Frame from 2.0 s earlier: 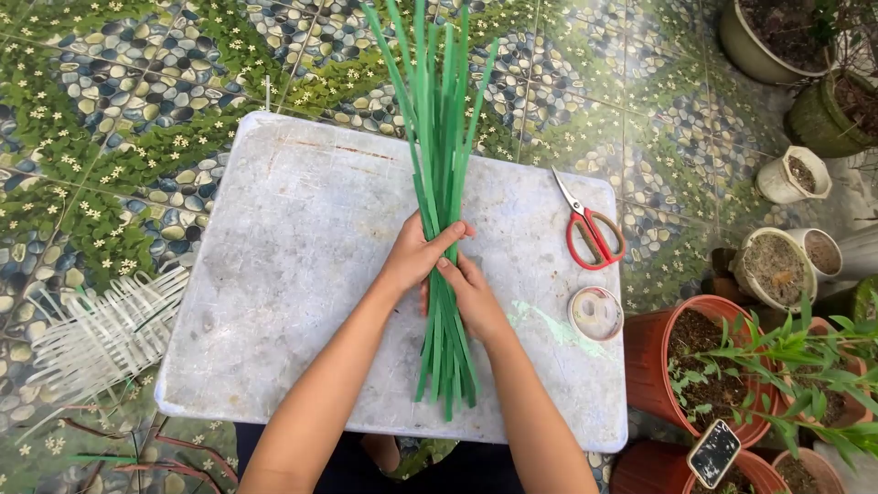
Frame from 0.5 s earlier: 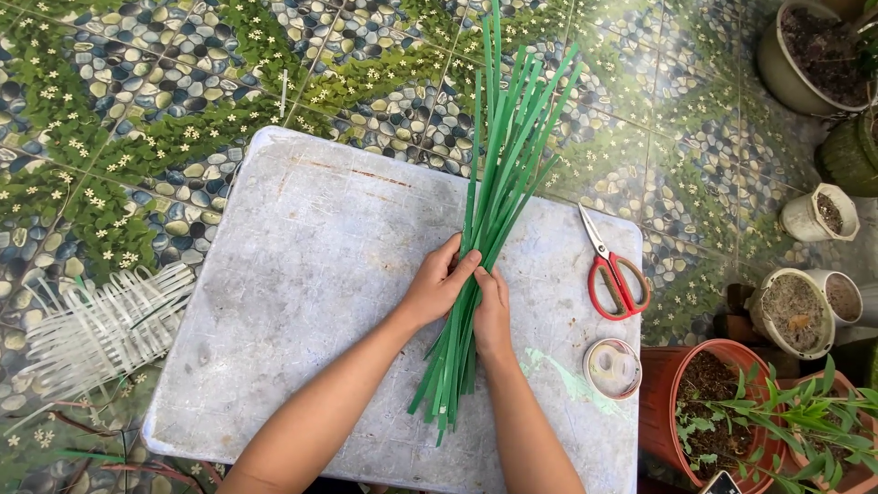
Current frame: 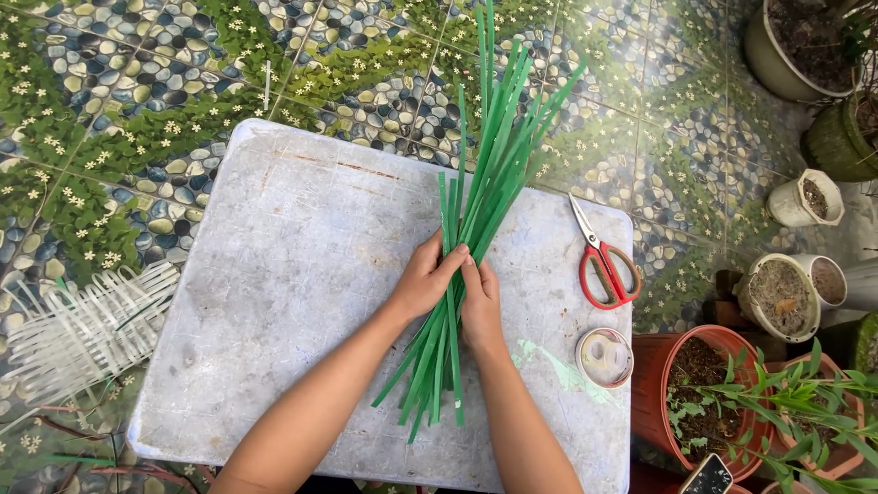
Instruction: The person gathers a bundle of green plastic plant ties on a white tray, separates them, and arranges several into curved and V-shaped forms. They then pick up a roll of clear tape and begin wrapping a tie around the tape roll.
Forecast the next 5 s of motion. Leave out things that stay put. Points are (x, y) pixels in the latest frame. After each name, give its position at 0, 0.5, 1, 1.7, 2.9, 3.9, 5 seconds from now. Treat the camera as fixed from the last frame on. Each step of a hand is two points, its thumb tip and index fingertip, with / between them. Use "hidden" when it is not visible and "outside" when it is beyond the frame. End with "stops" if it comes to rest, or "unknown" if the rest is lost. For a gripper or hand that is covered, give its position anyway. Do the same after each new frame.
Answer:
bundle of green plastic strips: (466, 233) (463, 230) (457, 230) (476, 241) (454, 243) (432, 309) (457, 314)
left hand: (465, 244)/(472, 251) (458, 247)/(469, 234) (459, 233)/(463, 243) (448, 230)/(473, 216) (433, 227)/(444, 222) (397, 277)/(410, 257) (355, 273)/(355, 270)
right hand: (471, 256)/(464, 241) (471, 257)/(464, 250) (458, 260)/(458, 249) (459, 257)/(453, 276) (454, 266)/(457, 245) (409, 335)/(417, 325) (444, 321)/(449, 309)

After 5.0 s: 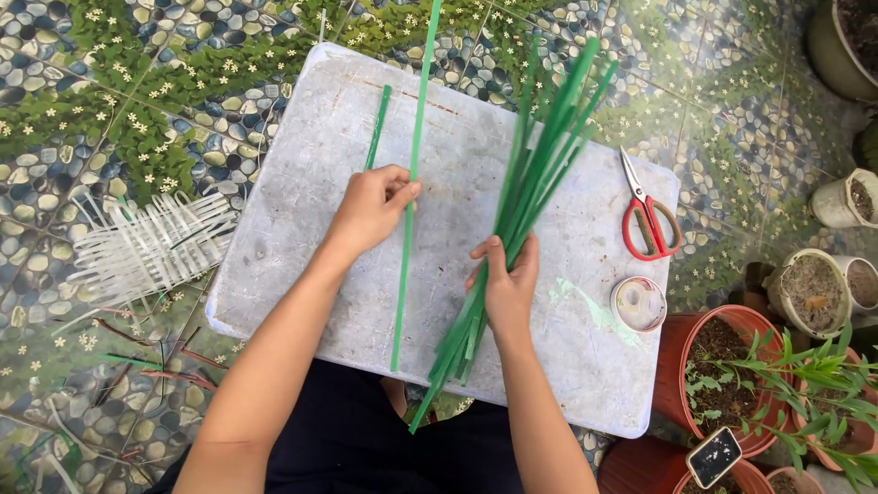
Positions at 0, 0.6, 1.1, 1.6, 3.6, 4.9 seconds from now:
bundle of green plastic strips: (510, 233) (516, 229) (522, 227) (530, 236) (357, 160) (356, 183)
left hand: (417, 188)/(416, 187) (482, 217)/(483, 234) (499, 225)/(480, 217) (484, 215)/(495, 201) (363, 202)/(352, 147) (468, 266)/(490, 247)
right hand: (497, 238)/(503, 229) (501, 238)/(504, 231) (494, 240)/(511, 228) (542, 243)/(549, 237) unknown

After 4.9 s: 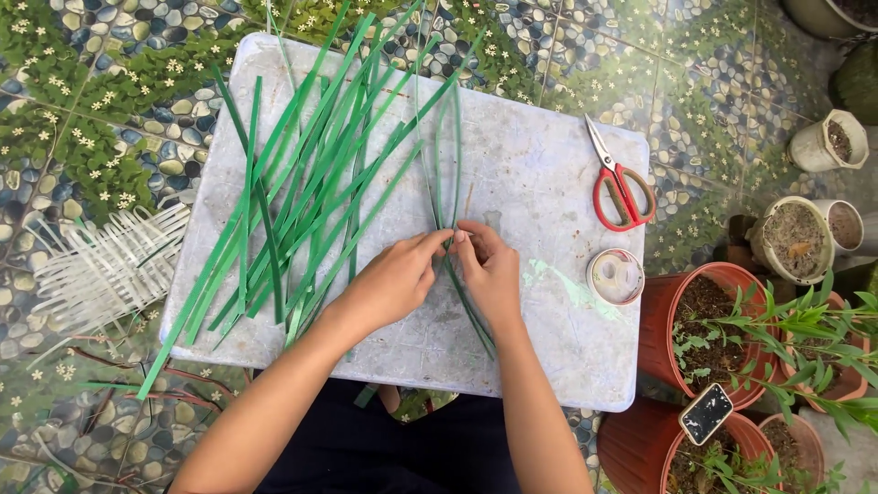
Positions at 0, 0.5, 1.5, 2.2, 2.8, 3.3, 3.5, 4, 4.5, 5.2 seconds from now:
long curved green strip: (456, 220) (490, 256) (540, 231) (532, 233) (582, 237) (565, 237) stops
thin curved green strip: (439, 220) (441, 248) (435, 225) (454, 225) (444, 213) (414, 212) stops
short straight green strip: hidden hidden hidden hidden hidden hidden hidden hidden (367, 157) (482, 275)
left hand: (429, 259)/(451, 237) (412, 222)/(401, 215) (439, 240)/(432, 199) (455, 252)/(452, 206) (441, 216)/(450, 203) (408, 223)/(412, 203) (412, 227)/(416, 203) (381, 202)/(365, 199) (379, 127)/(375, 133) (491, 253)/(477, 190)
right hand: (461, 233)/(458, 227) (490, 237)/(482, 219) (541, 230)/(545, 216) (526, 232)/(538, 213) (585, 242)/(586, 220) (567, 249)/(569, 229) (565, 251)/(569, 232) (571, 248)/(581, 234) (587, 245)/(586, 236) (488, 299)/(492, 285)

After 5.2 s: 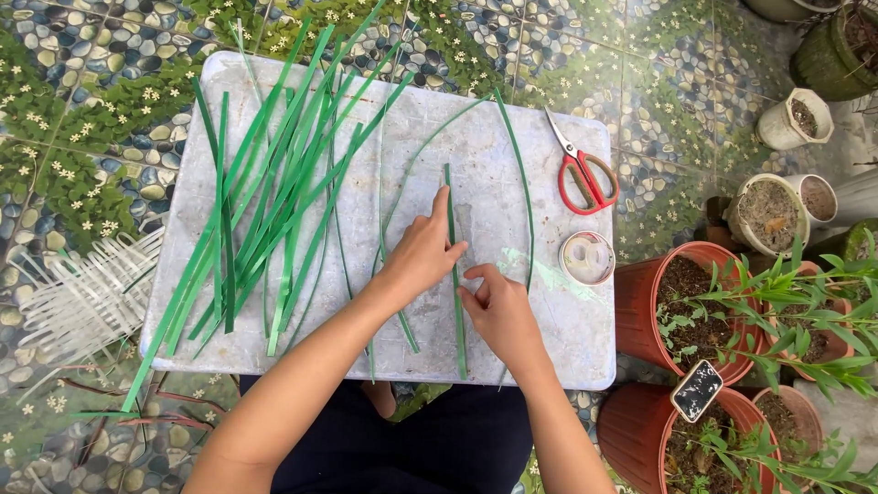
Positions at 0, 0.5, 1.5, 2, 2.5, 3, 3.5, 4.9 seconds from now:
short straight green strip: (456, 272) (481, 278) (498, 283) stops
short straight green strip: hidden hidden (318, 209) (396, 223) (453, 259) (447, 260) stops
left hand: (461, 249)/(443, 190) (481, 273)/(479, 219) (330, 212)/(319, 209) (397, 212)/(396, 209) (454, 255)/(450, 236) (450, 256)/(454, 239) (451, 256)/(456, 242) (364, 197)/(365, 195)
right hand: (464, 295)/(467, 282) (479, 304)/(485, 309) (499, 289)/(507, 313) (509, 276)/(513, 304) (508, 281)/(509, 278) (493, 292)/(496, 262) (492, 287)/(498, 257) (534, 272)/(533, 258)

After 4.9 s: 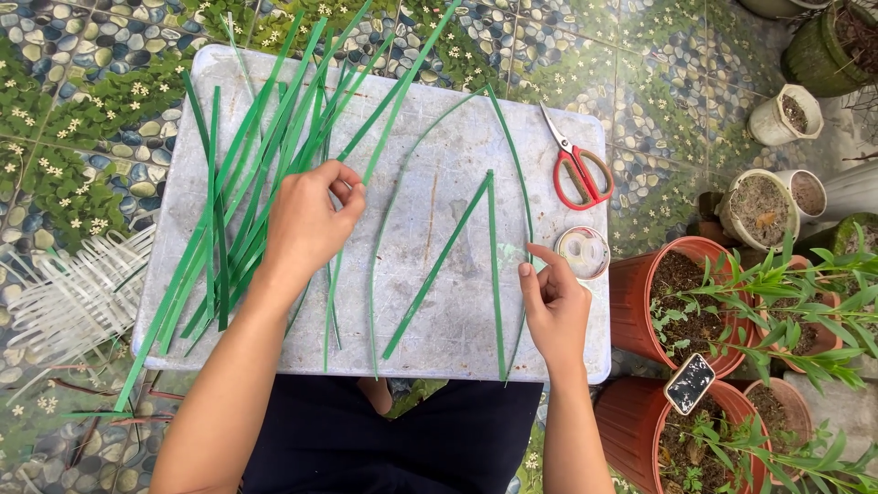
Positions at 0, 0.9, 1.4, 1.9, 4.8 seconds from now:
long light green strip: (364, 182) (457, 256) (462, 229) (477, 233) (358, 208)
left hand: (358, 191)/(359, 189) (462, 275)/(468, 278) (468, 289)/(477, 298) (346, 241)/(360, 265) outside
right hand: (529, 266)/(528, 252) (457, 321)/(454, 354) (470, 332)/(458, 367) (450, 329)/(439, 366) (502, 239)/(514, 213)

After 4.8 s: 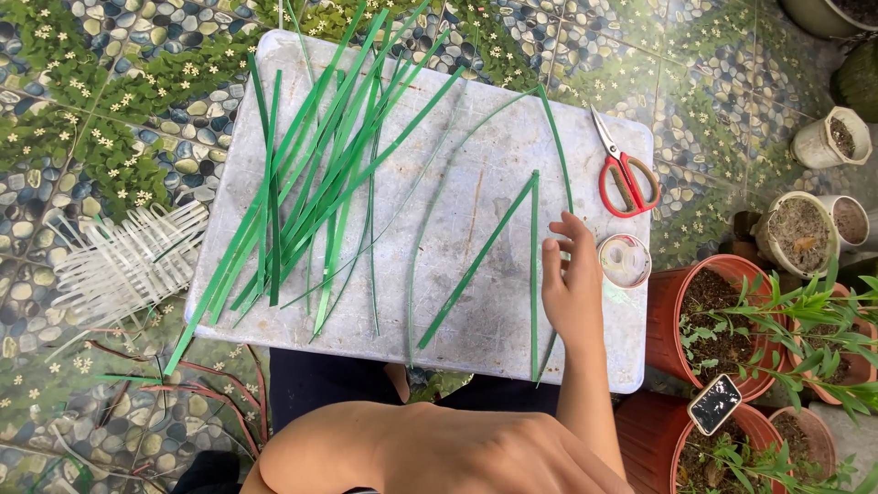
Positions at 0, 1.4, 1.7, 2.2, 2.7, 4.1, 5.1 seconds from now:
short straight green strip: (479, 261) (469, 264) (464, 266) stops
left hand: outside (469, 264)/(455, 270) (464, 270)/(451, 281) (461, 270)/(452, 279) (466, 269)/(453, 276) (345, 172)/(331, 180) (461, 184)/(460, 182)
right hand: (551, 243)/(564, 218) (530, 237)/(532, 219) (527, 237)/(528, 219) (523, 240)/(521, 221) (530, 232)/(521, 221) (537, 224)/(532, 223) (544, 222)/(532, 224)

